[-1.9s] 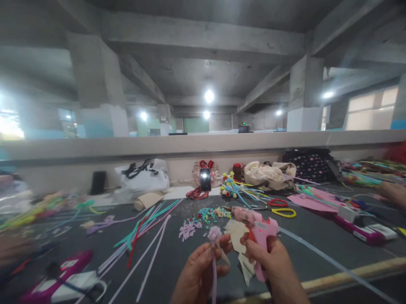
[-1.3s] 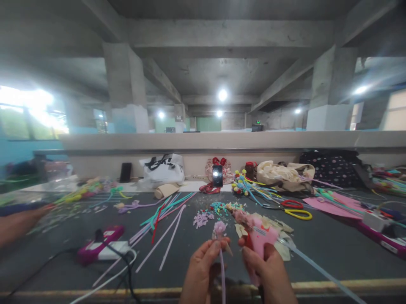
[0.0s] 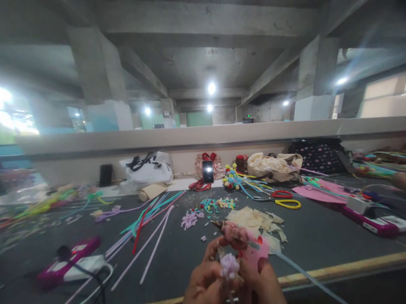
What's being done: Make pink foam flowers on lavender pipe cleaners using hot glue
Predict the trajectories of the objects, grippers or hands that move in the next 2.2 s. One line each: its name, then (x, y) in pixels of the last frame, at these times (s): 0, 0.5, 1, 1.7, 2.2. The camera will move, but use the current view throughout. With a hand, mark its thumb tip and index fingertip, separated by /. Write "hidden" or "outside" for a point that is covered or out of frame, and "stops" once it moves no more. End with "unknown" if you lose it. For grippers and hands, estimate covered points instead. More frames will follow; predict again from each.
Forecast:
pink hot glue gun: (251, 247) (262, 240) (273, 227) (273, 233) (289, 233)
foam flower on lavender pipe cleaner: (230, 270) (223, 261) (224, 251) (245, 237) (245, 235)
left hand: (233, 275)/(229, 287) (226, 267)/(228, 275) (231, 259)/(233, 252) (247, 245)/(248, 247) (245, 243)/(246, 243)
right hand: (234, 253)/(233, 252) (243, 247)/(248, 253) (257, 233)/(254, 233) (261, 239)/(257, 245) (274, 236)/(269, 239)

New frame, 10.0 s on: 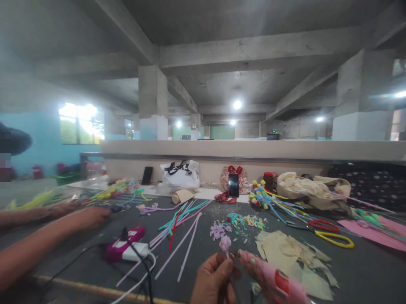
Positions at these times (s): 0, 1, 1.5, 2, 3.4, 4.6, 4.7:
pink hot glue gun: (274, 279) (290, 240) (286, 241) (293, 247) stops
foam flower on lavender pipe cleaner: (226, 247) (210, 249) (211, 250) (211, 254) (227, 260) (233, 271) (232, 270)
left hand: (232, 260)/(233, 270) (217, 258)/(214, 261) (220, 262)/(215, 264) (218, 263)/(217, 272) (235, 272)/(237, 277) (239, 286)/(242, 294) (237, 282)/(240, 293)
right hand: (252, 258)/(244, 264) (299, 249)/(292, 232) (292, 238)/(291, 239) (231, 243)/(230, 238) (237, 265)/(238, 270) (241, 286)/(245, 295) (240, 281)/(242, 292)

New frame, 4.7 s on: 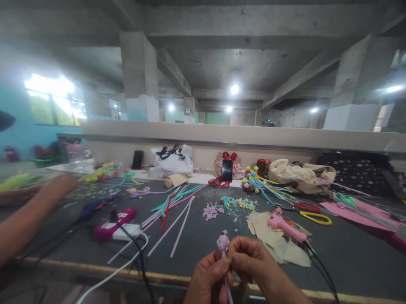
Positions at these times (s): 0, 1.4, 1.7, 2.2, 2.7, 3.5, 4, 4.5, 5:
foam flower on lavender pipe cleaner: (223, 247) (215, 244) (217, 244) (221, 239) (220, 241) (223, 247) (228, 250) (239, 256) (238, 256)
small pink foam petal: hidden (239, 251) (240, 250) (234, 243) (228, 249) (231, 256) hidden hidden hidden
left hand: (229, 258)/(230, 267) (219, 253)/(223, 271) (218, 253)/(222, 272) (226, 250)/(228, 267) (227, 252)/(229, 264) (230, 258)/(234, 276) (231, 260)/(231, 275) (237, 264)/(240, 279) (235, 266)/(239, 278)
right hand: (231, 257)/(233, 265) (240, 257)/(233, 256) (239, 249)/(241, 249) (234, 239)/(238, 248) (229, 245)/(232, 258) (231, 253)/(235, 260) (239, 253)/(239, 260) (243, 252)/(243, 254) (241, 255)/(241, 256)

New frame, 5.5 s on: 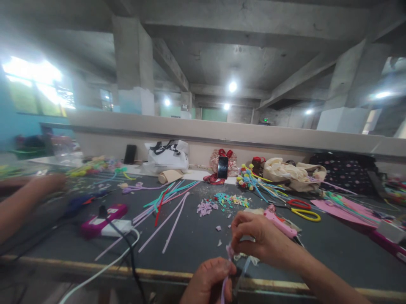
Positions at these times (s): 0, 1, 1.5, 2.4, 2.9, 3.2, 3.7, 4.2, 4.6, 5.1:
foam flower on lavender pipe cleaner: (230, 253) (219, 239) (218, 236) (208, 230) (204, 238) (201, 236) (198, 237) (205, 234) (209, 237) (210, 240)
small pink foam petal: hidden hidden hidden hidden hidden hidden hidden (228, 216) (219, 236) (218, 243)
right hand: (234, 250)/(232, 254) (244, 237)/(236, 236) (226, 255)/(218, 237) (208, 259)/(211, 270) (215, 281)/(213, 290) (245, 233)/(242, 242) (225, 220)/(224, 215) (229, 214)/(227, 219) (218, 232)/(222, 239) (221, 238)/(222, 247)

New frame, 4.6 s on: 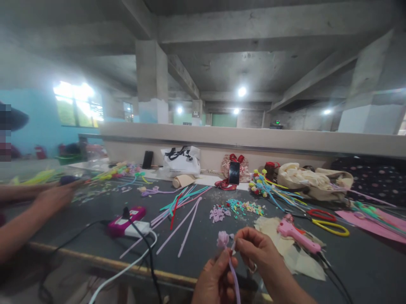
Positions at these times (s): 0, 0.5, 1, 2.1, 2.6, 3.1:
foam flower on lavender pipe cleaner: (223, 244) (224, 247) (227, 248) (238, 259) (229, 253) (234, 248)
small pink foam petal: (233, 244) (233, 252) (235, 256) (246, 269) (237, 260) (242, 256)
left hand: (229, 249)/(234, 262) (232, 254)/(233, 264) (235, 256)/(233, 269) unknown
right hand: (233, 240)/(236, 247) (235, 246)/(237, 256) (237, 252)/(241, 267) (248, 268)/(247, 274) (293, 236)/(293, 248) (294, 233)/(297, 234)

